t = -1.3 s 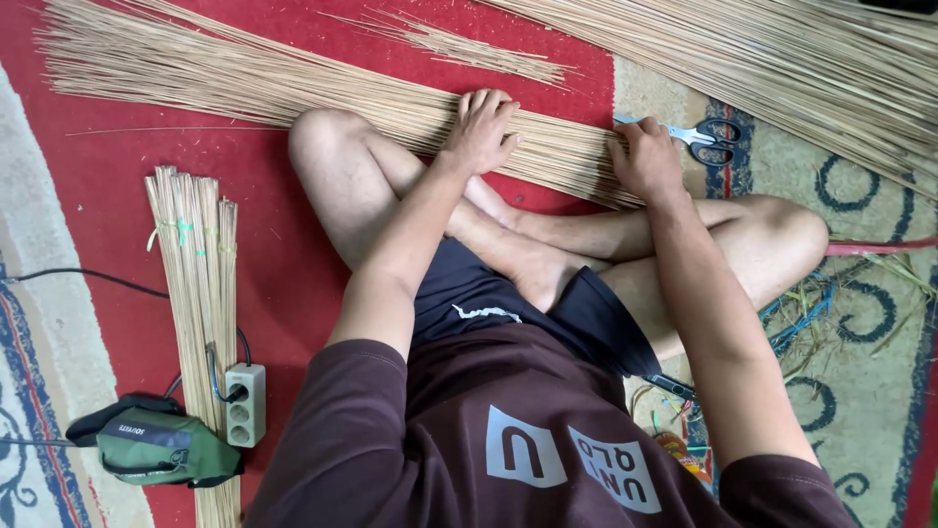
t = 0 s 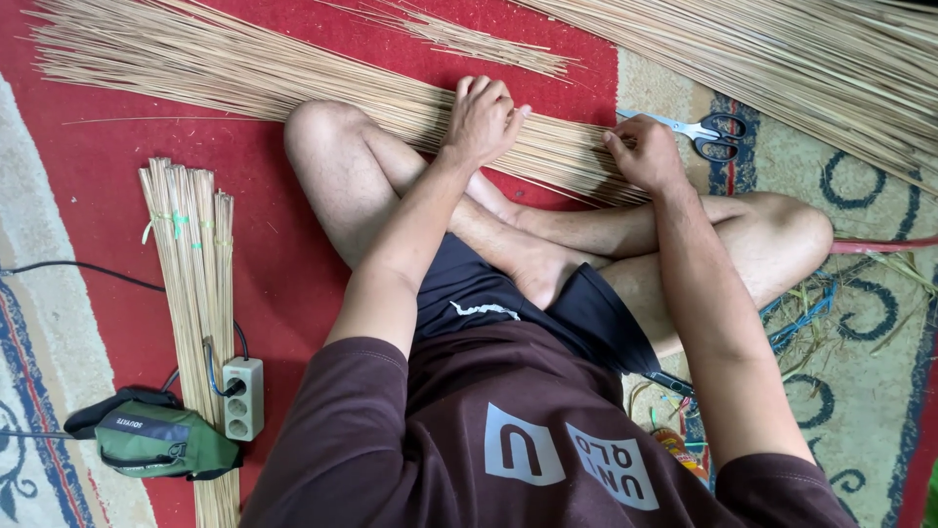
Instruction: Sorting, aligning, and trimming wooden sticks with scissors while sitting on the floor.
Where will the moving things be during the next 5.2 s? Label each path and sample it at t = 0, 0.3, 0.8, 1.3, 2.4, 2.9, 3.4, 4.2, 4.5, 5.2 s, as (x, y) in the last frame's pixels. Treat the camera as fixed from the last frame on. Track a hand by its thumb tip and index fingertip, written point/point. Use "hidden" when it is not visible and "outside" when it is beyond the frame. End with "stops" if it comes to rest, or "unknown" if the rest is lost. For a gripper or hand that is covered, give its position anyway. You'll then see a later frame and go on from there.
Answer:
few long thin wooden sticks: hidden hidden (398, 88) (395, 70) (399, 60) (399, 59) (400, 57) hidden hidden hidden
left hand: (528, 106)/(505, 115) (498, 111)/(496, 109) (503, 120)/(496, 121) (502, 128)/(495, 124) (502, 115)/(490, 113) (458, 69)/(466, 67) (469, 70)/(470, 63) (446, 96)/(457, 93) (445, 102)/(454, 100) (452, 99)/(458, 96)
right hand: (609, 138)/(614, 139) (600, 124)/(600, 121) (568, 140)/(567, 134) (571, 130)/(573, 121) (580, 126)/(579, 120) (583, 129)/(581, 120) (581, 131)/(580, 121) (682, 97)/(671, 80) (688, 144)/(677, 133) (670, 162)/(649, 158)

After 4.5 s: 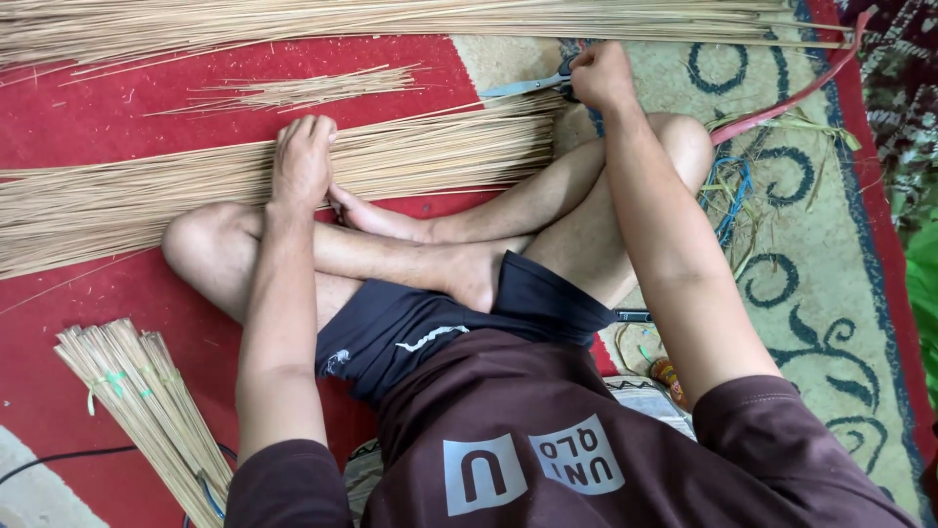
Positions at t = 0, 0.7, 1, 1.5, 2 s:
right hand: (585, 79)/(571, 72) (576, 105)/(555, 108) (575, 99)/(566, 100) (560, 95)/(553, 85) (551, 94)/(548, 94)

